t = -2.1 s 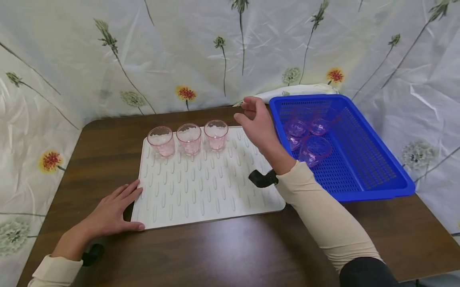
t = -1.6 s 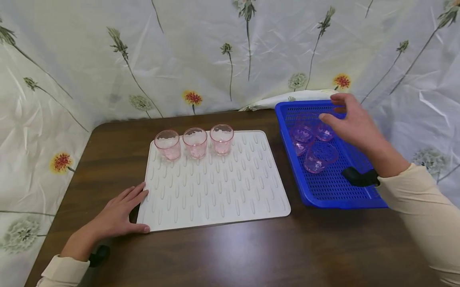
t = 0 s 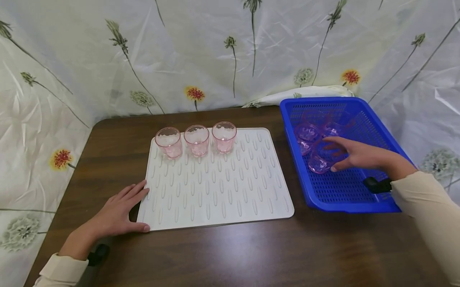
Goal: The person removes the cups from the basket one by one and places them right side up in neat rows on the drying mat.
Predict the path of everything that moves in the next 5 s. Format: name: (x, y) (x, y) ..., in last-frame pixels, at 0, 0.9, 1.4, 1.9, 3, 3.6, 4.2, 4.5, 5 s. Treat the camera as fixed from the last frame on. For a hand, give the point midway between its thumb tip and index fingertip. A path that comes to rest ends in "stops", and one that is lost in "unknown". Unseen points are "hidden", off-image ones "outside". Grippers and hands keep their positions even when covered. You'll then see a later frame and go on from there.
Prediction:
clear pink cup: (325, 157) (333, 156) (340, 149) (336, 147) (260, 105) (253, 130) (250, 133) stops
right hand: (330, 154) (336, 152) (344, 142) (340, 139) (269, 104) (261, 127) (259, 130) stops

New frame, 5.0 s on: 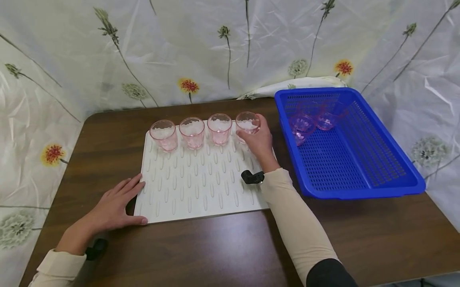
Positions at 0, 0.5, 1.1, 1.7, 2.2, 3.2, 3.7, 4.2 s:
right hand: (254, 124) (260, 124) (260, 115) (271, 101) (322, 114) (318, 126) (309, 127) (303, 129)

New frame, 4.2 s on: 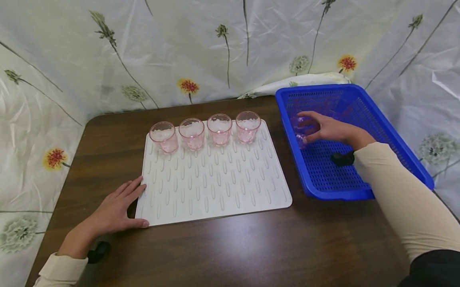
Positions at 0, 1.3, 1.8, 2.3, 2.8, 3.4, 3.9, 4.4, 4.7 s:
clear pink cup: (305, 133) (306, 136) (314, 131) (327, 99) (284, 96) (203, 119) (177, 158) (176, 161) (178, 162)
right hand: (306, 128) (305, 130) (317, 123) (334, 93) (294, 93) (213, 120) (188, 154) stops

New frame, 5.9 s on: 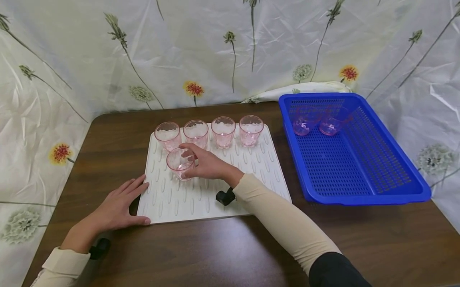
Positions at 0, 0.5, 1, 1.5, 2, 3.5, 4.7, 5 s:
right hand: (191, 160) (191, 159) (197, 156) (229, 150) (283, 117) (321, 117) (311, 116) (311, 116)

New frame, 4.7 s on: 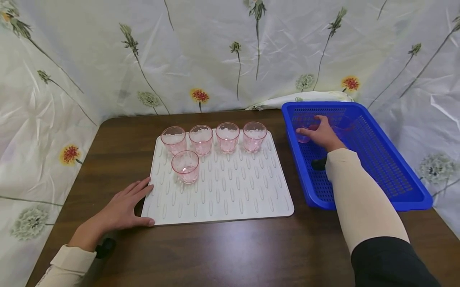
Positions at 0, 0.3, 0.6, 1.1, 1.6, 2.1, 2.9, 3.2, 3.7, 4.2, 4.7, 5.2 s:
clear pink cup: (305, 128) (305, 129) (306, 128) (312, 113) (306, 109) (250, 124) (218, 152) (216, 158) (215, 163) stops
right hand: (314, 123) (313, 123) (315, 123) (318, 107) (311, 103) (257, 120) (225, 151) (223, 156) stops

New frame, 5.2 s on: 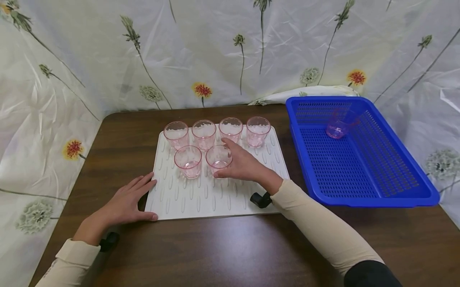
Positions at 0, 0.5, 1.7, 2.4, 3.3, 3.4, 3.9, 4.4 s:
right hand: (227, 155) (238, 144) (326, 111) (358, 118) (349, 122) (349, 121) (351, 120) (349, 118)

